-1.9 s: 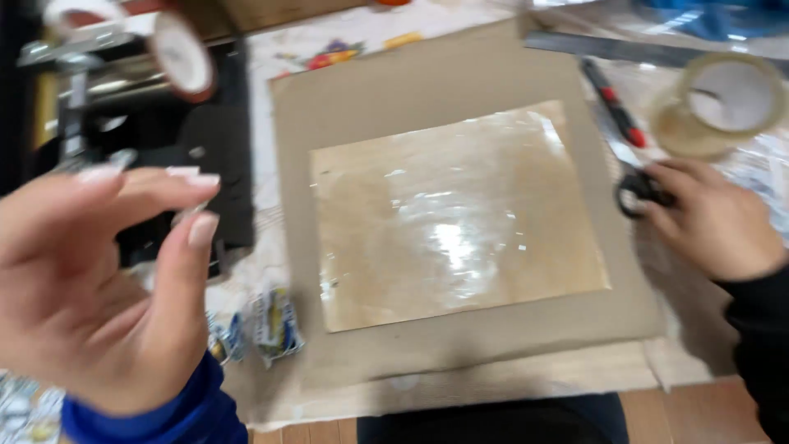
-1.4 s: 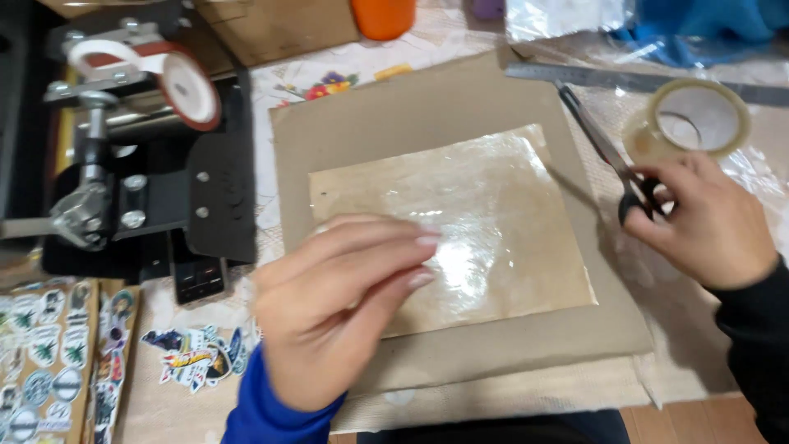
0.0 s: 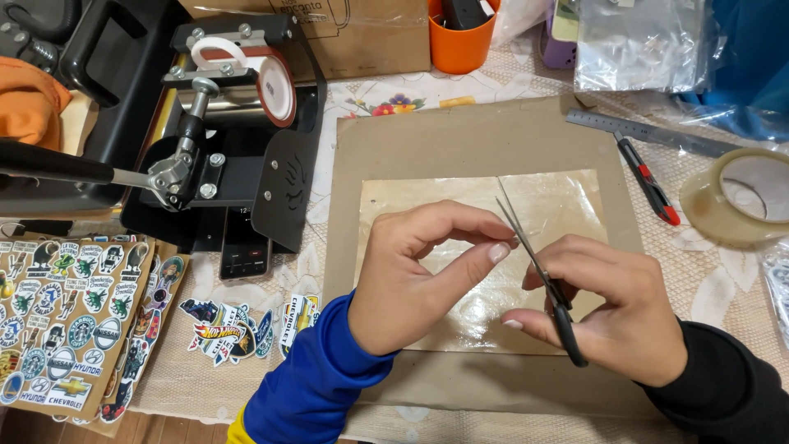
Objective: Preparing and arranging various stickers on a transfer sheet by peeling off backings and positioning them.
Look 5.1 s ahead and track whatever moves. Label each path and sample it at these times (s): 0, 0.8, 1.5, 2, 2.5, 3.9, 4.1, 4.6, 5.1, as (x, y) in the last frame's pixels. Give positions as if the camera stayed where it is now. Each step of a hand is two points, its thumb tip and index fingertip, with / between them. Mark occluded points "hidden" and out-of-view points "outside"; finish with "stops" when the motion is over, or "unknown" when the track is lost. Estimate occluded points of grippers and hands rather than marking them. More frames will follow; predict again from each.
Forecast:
black-handled scissors: (545, 277) (582, 345) (616, 357) hidden hidden (650, 229) stops
Chevrolet sticker: (297, 324) (297, 324) (297, 324) (297, 324) (290, 317) (516, 254) (524, 256) (584, 246) (560, 260)
left hand: (505, 247)/(508, 236) (514, 264)/(540, 253) (444, 229)/(454, 229) (37, 331)/(57, 289) (107, 326)/(118, 306) (511, 291)/(521, 282) (510, 280)/(523, 273) (515, 278)/(526, 287) (464, 433)/(482, 321)
right hand: (504, 323)/(537, 296) (637, 433)/(586, 404) (614, 397)/(592, 369) (520, 215)/(499, 211) (323, 310)/(310, 294) (544, 344)/(520, 334) (536, 339)/(522, 331) (545, 329)/(521, 319) (567, 367)/(545, 341)

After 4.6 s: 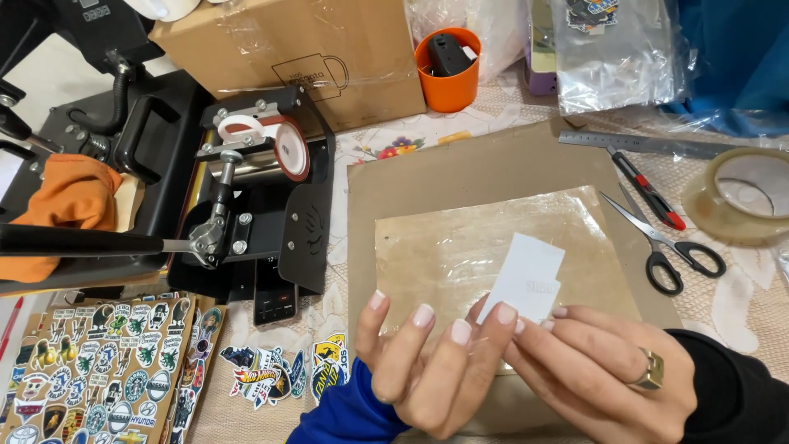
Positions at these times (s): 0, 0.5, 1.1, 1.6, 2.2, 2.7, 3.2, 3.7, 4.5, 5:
Chevrolet sticker: (523, 280) (513, 292) (511, 301) (516, 298) (479, 255) (412, 229) (417, 229) (418, 232) (415, 230) (422, 231)
left hand: (496, 306)/(504, 314) outside/(472, 348) (492, 297)/(525, 342) (509, 300)/(520, 321) (437, 301)/(385, 258) (421, 299)/(344, 233) (428, 280)/(365, 215) (429, 281)/(365, 218) (431, 280)/(380, 219) (430, 281)/(376, 218)
right hand: (533, 351)/(511, 342) (558, 384)/(535, 362) (583, 322)/(540, 300) (576, 326)/(539, 302) (506, 259)/(496, 218) (425, 224)/(424, 200) (426, 226)/(426, 203) stops

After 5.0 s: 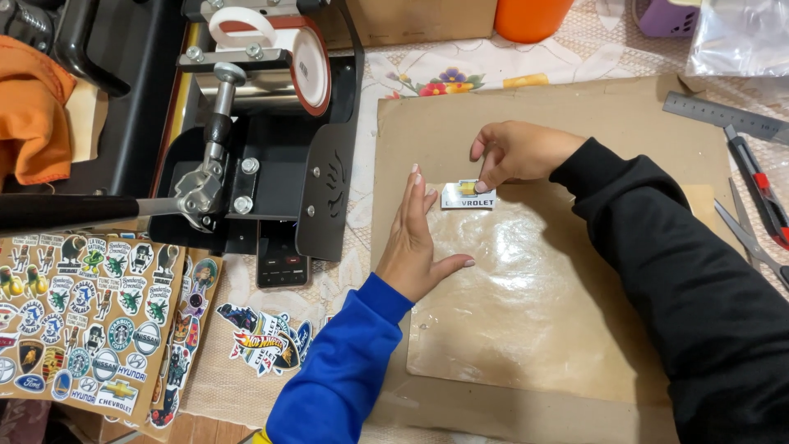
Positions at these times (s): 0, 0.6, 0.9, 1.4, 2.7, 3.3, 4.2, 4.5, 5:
race car sticker: (237, 316) (237, 316) (237, 316) hidden hidden (251, 331) (276, 342) (278, 349) (282, 356)
sticker stack with Santa Cruz logo: hidden hidden hidden hidden (342, 342) (341, 347) (571, 309) stops
sticker stack with Hot Wheels logo: (264, 343) (264, 343) (264, 343) (264, 343) (280, 344) (279, 343) (288, 334) (284, 343) (286, 352)
left hand: (474, 260)/(422, 178) (472, 259)/(430, 183) (471, 259)/(435, 185) (464, 259)/(400, 172) (312, 370)/(252, 303) (283, 366)/(243, 291) (272, 352)/(283, 300) (278, 358)/(278, 317) (281, 363)/(286, 328)
right hand: (480, 191)/(476, 167) (475, 197)/(476, 169) (469, 194)/(475, 164) (479, 191)/(476, 166) (345, 373)/(327, 301) (347, 373)/(321, 299) (371, 418)/(344, 347) (312, 381)/(304, 309) (309, 384)/(300, 314)

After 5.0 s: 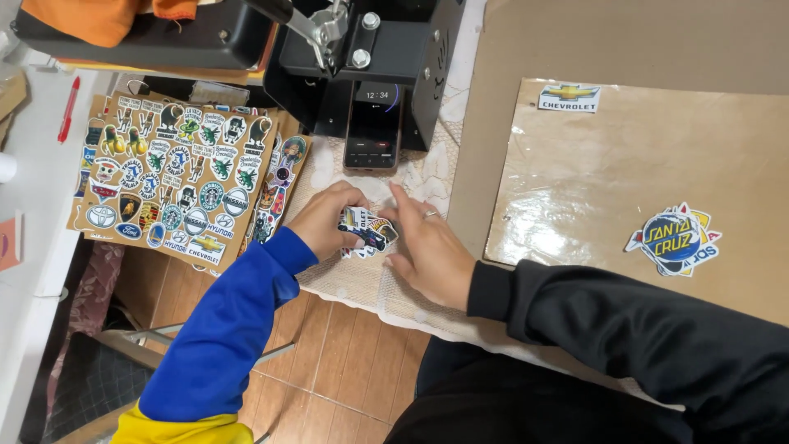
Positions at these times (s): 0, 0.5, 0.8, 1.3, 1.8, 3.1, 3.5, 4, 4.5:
race car sticker: (364, 234) (435, 216) (676, 288) (674, 277) stops
sticker stack with Hot Wheels logo: (367, 232) (439, 220) (688, 288) (668, 268) stops
round Starbucks sticker: hidden hidden (417, 228) (389, 234) (370, 242) (723, 295) stops
left hand: (359, 243)/(367, 212) (448, 238)/(443, 200) (643, 292)/(681, 259) (382, 220)/(382, 195) (374, 250)/(370, 234) outside (781, 154)/(780, 162) (781, 144)/(783, 128) outside
right hand: (392, 257)/(394, 188) (718, 190)/outside (782, 182)/outside (755, 194)/outside (772, 189)/outside outside outside outside outside

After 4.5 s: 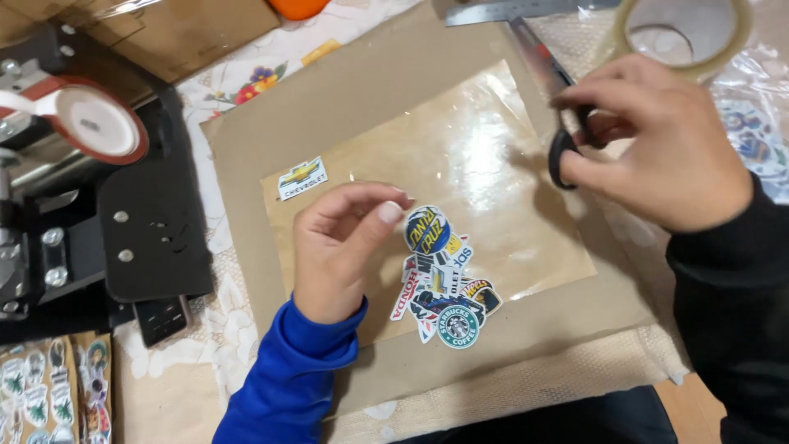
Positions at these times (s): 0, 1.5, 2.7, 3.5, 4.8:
black-handled scissors: (565, 99) (460, 287) (530, 123) stops
race car sticker: (440, 303) (440, 303) (451, 295) (423, 300) (430, 315)
left hand: (395, 206)/(398, 195) (400, 221)/(371, 140) (421, 310)/(422, 265) (393, 359)/(371, 346) (431, 369)/(420, 356)
right hand: (571, 145)/(568, 98) (517, 339)/(480, 332) (482, 328)/(478, 292) (467, 304)/(452, 299) (469, 348)/(444, 334)

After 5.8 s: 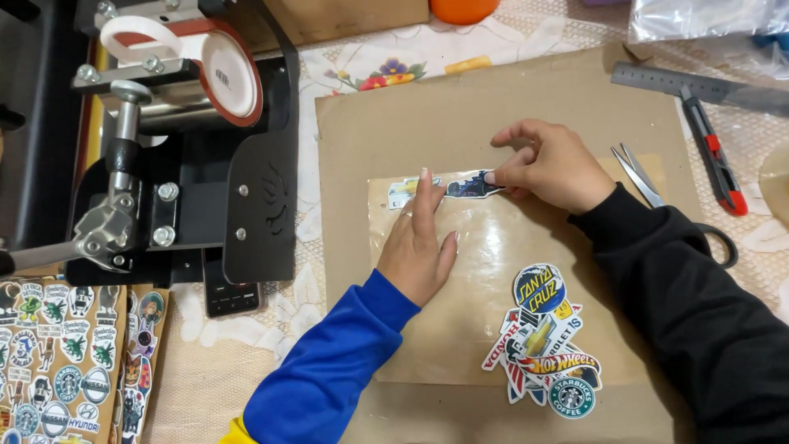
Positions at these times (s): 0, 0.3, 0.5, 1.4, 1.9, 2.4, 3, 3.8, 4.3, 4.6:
race car sticker: (475, 185) (474, 187) (474, 187) (473, 187) (453, 188) (482, 193) stops
Chevrolet sticker: (550, 335) (550, 335) (550, 335) (550, 335) (550, 335) (550, 335) (551, 335) (550, 368) (536, 381) (538, 378)
left hand: (452, 236)/(423, 171) (452, 234)/(428, 173) (451, 234)/(431, 173) (450, 233)/(443, 175) (416, 247)/(447, 188) (443, 237)/(433, 180) (528, 384)/(541, 299) (526, 382)/(534, 368) (527, 355)/(526, 368) (531, 350)/(527, 367)
right hand: (493, 181)/(494, 149) (491, 185)/(492, 149) (489, 185)/(493, 149) (495, 170)/(499, 142) (481, 201)/(460, 198) (496, 160)/(487, 157) (559, 350)/(554, 281) (580, 405)/(585, 388) (557, 426)/(557, 383) (551, 396)/(548, 383)

